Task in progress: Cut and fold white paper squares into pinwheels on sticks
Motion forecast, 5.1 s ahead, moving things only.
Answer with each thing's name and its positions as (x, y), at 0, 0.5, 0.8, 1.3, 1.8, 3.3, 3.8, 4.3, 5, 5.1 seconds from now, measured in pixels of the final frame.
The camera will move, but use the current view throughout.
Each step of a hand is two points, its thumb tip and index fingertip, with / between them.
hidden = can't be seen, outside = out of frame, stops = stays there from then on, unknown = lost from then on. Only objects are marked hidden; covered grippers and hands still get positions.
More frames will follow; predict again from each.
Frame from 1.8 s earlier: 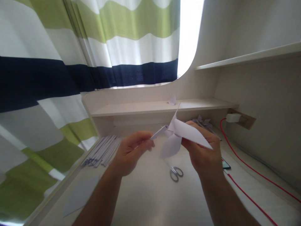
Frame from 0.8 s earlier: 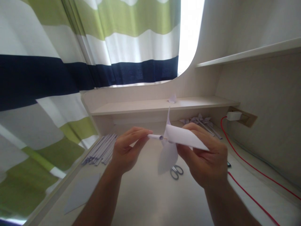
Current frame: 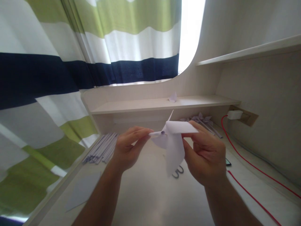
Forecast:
white paper pinwheel on a stick: (169, 134) (165, 128) (149, 119) (142, 121) (159, 124) (205, 123) hidden hidden (206, 131) (206, 131)
left hand: (149, 136)/(154, 133) (152, 135)/(156, 134) (153, 131)/(154, 133) (149, 129)/(150, 131) (153, 136)/(155, 135) (157, 148)/(159, 148) (157, 148)/(159, 149) (157, 148)/(159, 148) (118, 171)/(119, 161) (99, 189)/(101, 176)
right hand: (174, 140)/(172, 141) (174, 130)/(173, 133) (169, 129)/(170, 133) (150, 150)/(152, 154) (167, 150)/(168, 155) (200, 131)/(203, 129) unknown

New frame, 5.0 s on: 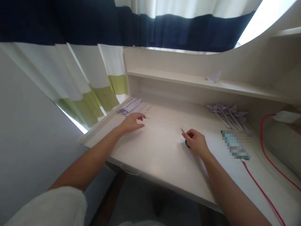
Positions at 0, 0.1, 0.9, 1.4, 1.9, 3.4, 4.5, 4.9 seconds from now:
white paper square: hidden hidden (119, 130) (122, 129) (123, 128) (197, 102) (191, 97) (189, 99)
left hand: (144, 125)/(146, 119) (130, 131)/(131, 124) (125, 133)/(123, 131) (125, 133)/(123, 131) (125, 133)/(123, 132) (188, 88)/(185, 84) (190, 87)/(189, 92) (191, 88)/(189, 91)
right hand: (183, 133)/(186, 137) (185, 132)/(188, 137) (183, 134)/(186, 139) (183, 134)/(186, 139) (183, 135)/(185, 139) (211, 105)/(216, 115) (208, 104)/(211, 100) (205, 105)/(204, 102)

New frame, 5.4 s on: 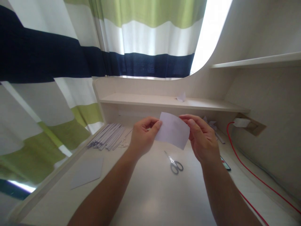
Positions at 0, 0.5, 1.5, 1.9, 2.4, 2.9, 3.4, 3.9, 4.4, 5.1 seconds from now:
white paper square: (173, 130) (168, 133) (170, 131) (169, 131) (174, 128) (174, 126) (180, 146) stops
left hand: (162, 122)/(162, 125) (162, 120)/(162, 125) (164, 121)/(165, 124) (166, 122)/(167, 125) (172, 127)/(173, 139) (174, 134)/(174, 141) (170, 148)/(169, 154) (170, 148)/(170, 153) (169, 148)/(170, 153) (171, 145)/(173, 149)
right hand: (186, 120)/(180, 118) (174, 129)/(174, 123) (176, 123)/(175, 130) (174, 125)/(174, 130) (179, 122)/(179, 127) (179, 122)/(180, 126) (181, 129)/(177, 130) (183, 128)/(181, 129) (184, 128)/(183, 129) (184, 125)/(184, 127)

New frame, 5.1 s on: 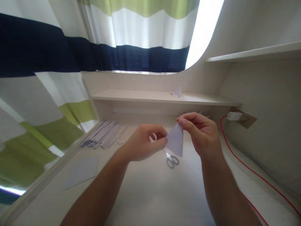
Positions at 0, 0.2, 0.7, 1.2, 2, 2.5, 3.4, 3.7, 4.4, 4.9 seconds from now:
white paper square: (175, 140) (172, 141) (169, 141) (167, 139) (170, 131) (171, 130) (178, 130) (181, 131) (176, 126) (165, 121)
left hand: (166, 140)/(168, 144) (168, 135)/(171, 136) (168, 133)/(169, 135) (166, 133)/(168, 135) (166, 130)/(167, 130) (165, 128)/(165, 129) (170, 133)/(171, 137) (172, 134)/(172, 139) (169, 129)/(165, 140) (161, 121)/(156, 134)
right hand: (179, 119)/(178, 121) (174, 121)/(174, 124) (171, 123)/(171, 124) (172, 123)/(171, 124) (172, 123)/(171, 125) (175, 121)/(173, 123) (180, 117)/(181, 122) (181, 116)/(181, 122) (172, 124)/(171, 129) (167, 133)/(173, 145)

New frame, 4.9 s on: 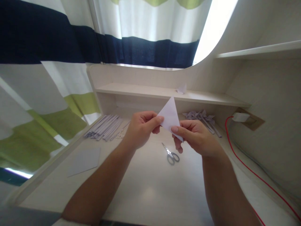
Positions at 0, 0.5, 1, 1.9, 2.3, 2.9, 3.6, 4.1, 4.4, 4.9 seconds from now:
white paper square: (170, 117) (168, 117) (166, 116) (163, 112) (170, 113) (166, 111) (181, 126) stops
left hand: (165, 117)/(160, 130) (163, 115)/(158, 128) (162, 114)/(157, 127) (158, 111)/(154, 125) (166, 116)/(160, 129) (161, 112)/(156, 125) (174, 128)/(167, 138) stops
right hand: (171, 129)/(177, 141) (173, 130)/(176, 141) (174, 129)/(176, 142) (177, 123)/(173, 131) (171, 127)/(169, 135) (176, 127)/(173, 136) (184, 116)/(181, 121) (190, 112)/(186, 115) (191, 112)/(186, 114) (191, 112)/(188, 113)

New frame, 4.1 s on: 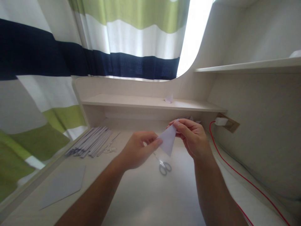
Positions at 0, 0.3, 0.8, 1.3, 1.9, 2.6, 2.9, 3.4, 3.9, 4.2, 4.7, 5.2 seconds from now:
white paper square: (168, 139) (167, 138) (168, 138) (168, 138) (159, 146) (156, 145) (156, 141) (156, 137) (154, 135) (152, 131) (147, 128) (149, 132)
left hand: (161, 140)/(157, 149) (161, 140)/(157, 148) (160, 140)/(156, 148) (161, 140)/(159, 147) (159, 140)/(161, 141) (158, 137)/(157, 141) (157, 135)/(155, 140) (157, 135)/(155, 138) (153, 130)/(151, 133) (150, 127)/(148, 131) (146, 123)/(143, 128) (146, 125)/(142, 131)
right hand: (174, 123)/(171, 125) (174, 122)/(171, 125) (174, 123)/(172, 123) (176, 122)/(173, 123) (162, 129)/(162, 129) (159, 133)/(159, 135) (158, 135)/(157, 137) (158, 135)/(157, 138) (156, 136)/(156, 141) (155, 137)/(156, 145) (155, 137)/(158, 147) (161, 135)/(160, 126)

